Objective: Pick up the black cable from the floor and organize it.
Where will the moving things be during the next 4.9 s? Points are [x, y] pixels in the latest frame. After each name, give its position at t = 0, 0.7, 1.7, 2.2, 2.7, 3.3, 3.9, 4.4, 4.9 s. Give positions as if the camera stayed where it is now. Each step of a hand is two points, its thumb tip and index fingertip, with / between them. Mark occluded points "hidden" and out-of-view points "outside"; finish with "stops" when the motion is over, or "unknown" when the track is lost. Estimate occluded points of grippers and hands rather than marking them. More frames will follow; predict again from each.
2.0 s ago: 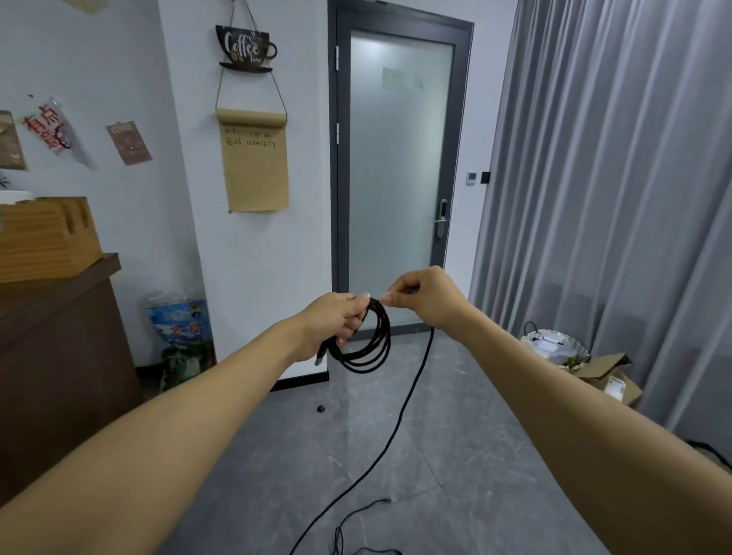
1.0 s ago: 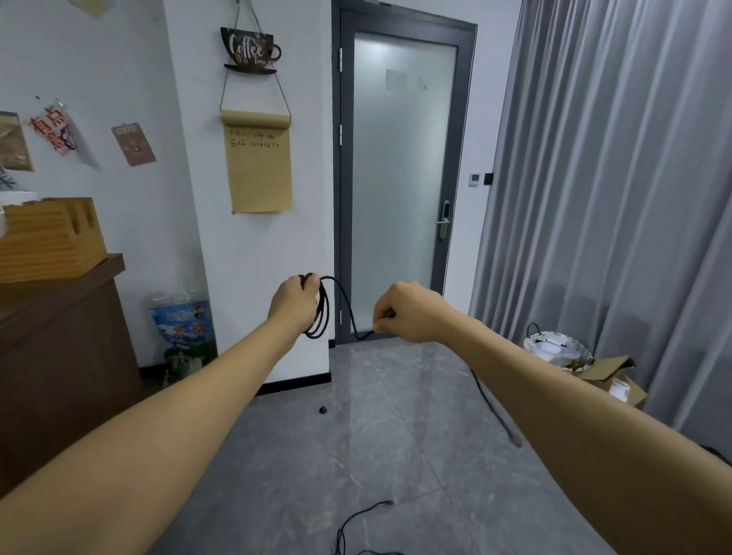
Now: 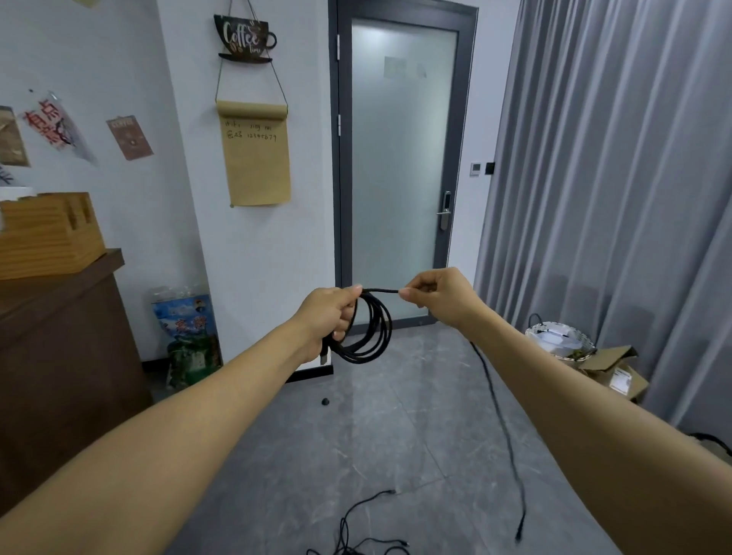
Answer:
coiled black cable: [364, 327] [298, 299] [387, 316] [392, 327] [348, 308] [319, 305] [380, 339] [392, 344] [381, 315]
left hand: [361, 287]/[345, 302] [282, 262]/[284, 287] [367, 273]/[369, 297] [388, 276]/[368, 308] [328, 267]/[318, 292] [307, 268]/[305, 294] [377, 286]/[365, 317] [401, 319]/[391, 329] [365, 267]/[371, 299]
right hand: [398, 289]/[404, 298] [435, 302]/[430, 307] [381, 314]/[393, 290] [387, 296]/[396, 313] [407, 294]/[406, 311] [394, 323]/[386, 335] [362, 314]/[374, 294] [399, 319]/[405, 331] [392, 295]/[396, 319]

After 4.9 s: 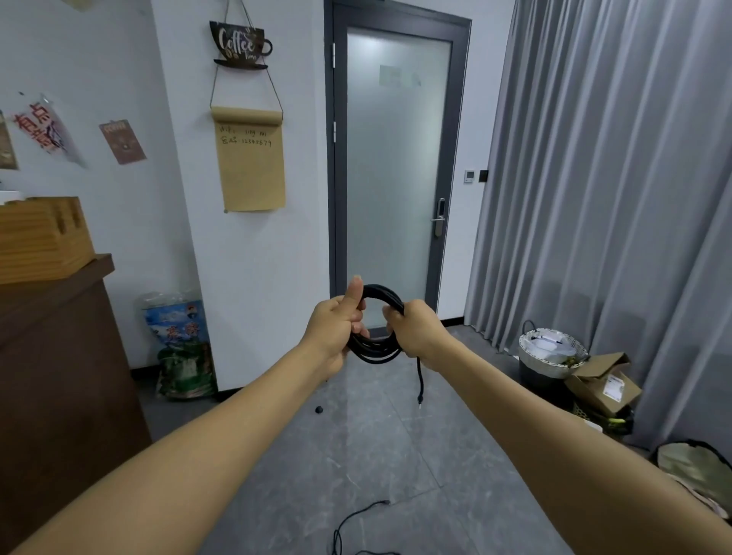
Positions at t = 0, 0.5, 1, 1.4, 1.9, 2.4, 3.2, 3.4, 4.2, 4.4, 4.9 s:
coiled black cable: [375, 325] [371, 328] [374, 317] [372, 324] [370, 319] [370, 323] [365, 322] [354, 322] [346, 306] [353, 299] [360, 293]
left hand: [359, 276]/[366, 308] [371, 273]/[363, 307] [366, 263]/[362, 301] [373, 269]/[363, 305] [367, 268]/[360, 304] [371, 271]/[359, 301] [364, 271]/[352, 302] [352, 271]/[339, 301] [331, 258]/[341, 284] [331, 252]/[343, 276] [338, 246]/[352, 271]
right hand: [387, 304]/[391, 328] [393, 275]/[389, 278] [384, 284]/[371, 300] [381, 329]/[380, 315] [383, 313]/[380, 305] [366, 306]/[364, 315] [376, 311]/[369, 315] [379, 305]/[388, 313] [384, 277]/[386, 286] [385, 283]/[390, 304] [366, 282]/[365, 285]

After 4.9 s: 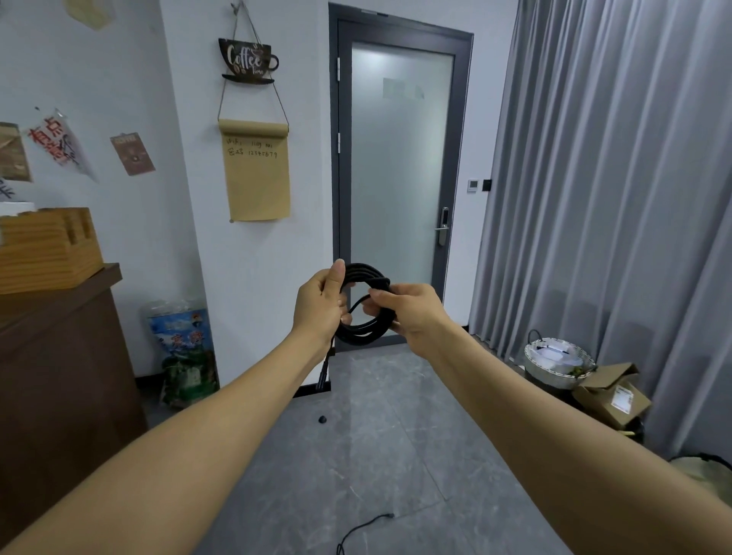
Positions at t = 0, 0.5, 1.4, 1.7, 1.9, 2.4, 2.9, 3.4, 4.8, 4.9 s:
coiled black cable: [364, 304] [368, 308] [358, 287] [349, 293] [348, 288] [362, 278] [369, 287] [372, 291] [382, 295] [382, 294]
left hand: [342, 258]/[356, 282] [353, 260]/[359, 287] [353, 252]/[349, 264] [341, 261]/[339, 271] [332, 249]/[335, 270] [323, 248]/[347, 268] [346, 262]/[351, 278] [347, 268]/[357, 282] [372, 292]/[376, 296] [370, 292]/[375, 295]
right hand: [370, 293]/[369, 296] [372, 301]/[363, 301] [380, 295]/[375, 306] [377, 289]/[371, 306] [378, 292]/[376, 307] [370, 279]/[380, 306] [389, 290]/[382, 296] [394, 290]/[387, 297] [403, 294]/[399, 298] [404, 295]/[400, 299]

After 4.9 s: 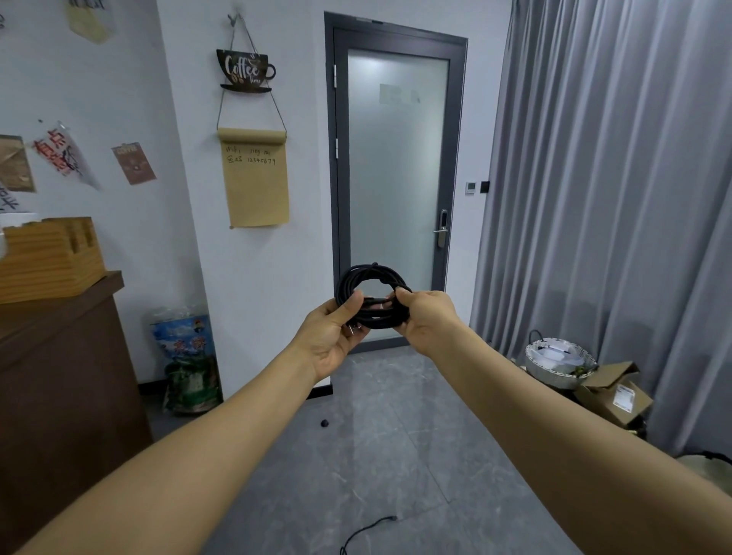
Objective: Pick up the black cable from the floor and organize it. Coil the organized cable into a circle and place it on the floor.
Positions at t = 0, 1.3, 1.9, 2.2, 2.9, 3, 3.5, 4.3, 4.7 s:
coiled black cable: [373, 296] [387, 341] [327, 501] outside outside outside outside hidden hidden
tangled bunch of black cables: [353, 534] [353, 534] [353, 534] [353, 534] [353, 534] [353, 534] [353, 534] [353, 534] outside
left hand: [361, 294]/[366, 297] [365, 362]/[374, 345] [298, 513]/[292, 508] outside outside outside outside outside outside
right hand: [395, 297]/[390, 300] [402, 344]/[398, 348] [345, 499]/[343, 501] outside outside outside outside outside outside

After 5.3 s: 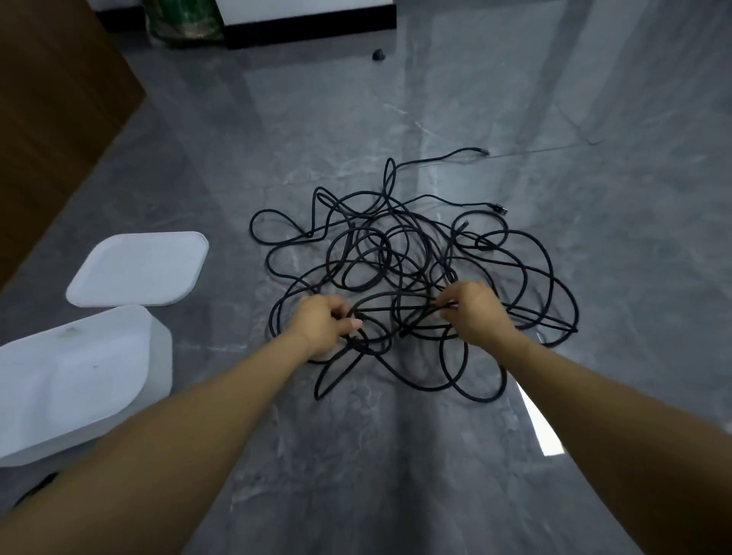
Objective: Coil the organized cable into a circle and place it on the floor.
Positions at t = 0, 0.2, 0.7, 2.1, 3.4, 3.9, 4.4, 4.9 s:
tangled bunch of black cables: [409, 275] [409, 272] [401, 268] [395, 262] [397, 268] [397, 267] [395, 270] [396, 276]
left hand: [359, 319]/[347, 321] [348, 288]/[336, 289] [291, 244]/[290, 256] [282, 206]/[285, 227] [301, 208]/[312, 243] [292, 221]/[298, 255] [330, 298]/[333, 306] [332, 232]/[331, 244]
right hand: [444, 307]/[436, 299] [454, 293]/[442, 286] [390, 276]/[391, 278] [390, 225]/[368, 206] [475, 198]/[458, 218] [483, 199]/[470, 218] [434, 192]/[408, 208] [390, 196]/[364, 218]

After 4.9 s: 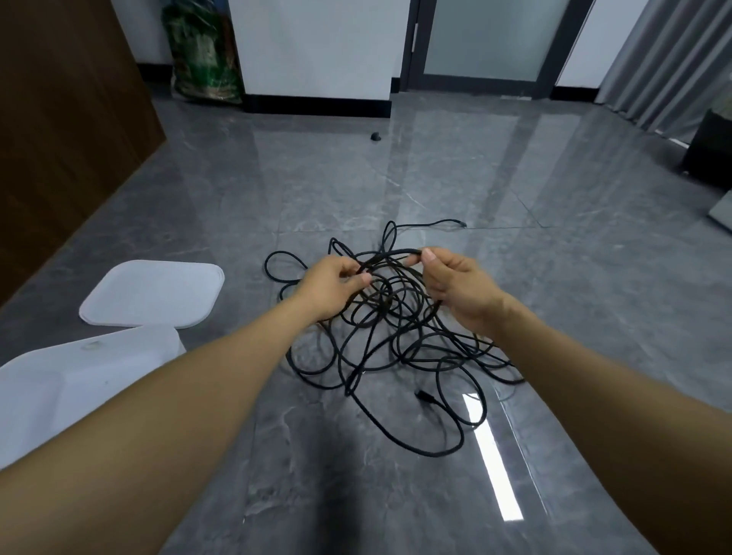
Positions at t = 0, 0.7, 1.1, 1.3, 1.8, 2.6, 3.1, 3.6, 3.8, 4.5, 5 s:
left hand: [370, 274]/[367, 283] [323, 273]/[304, 293] [292, 249]/[298, 262] [318, 256]/[318, 269] [351, 342]/[346, 341] [348, 276]/[355, 283] [323, 262]/[334, 281] [316, 270]/[323, 286] [305, 266]/[313, 284] [312, 275]/[320, 284] [336, 285]/[340, 288]
right hand: [421, 253]/[404, 266] [434, 258]/[434, 284] [373, 324]/[389, 331] [330, 332]/[350, 326] [403, 277]/[398, 287] [359, 279]/[356, 281] [441, 271]/[437, 275] [403, 252]/[400, 250] [460, 235]/[453, 255] [470, 245]/[459, 247] [423, 275]/[414, 288]

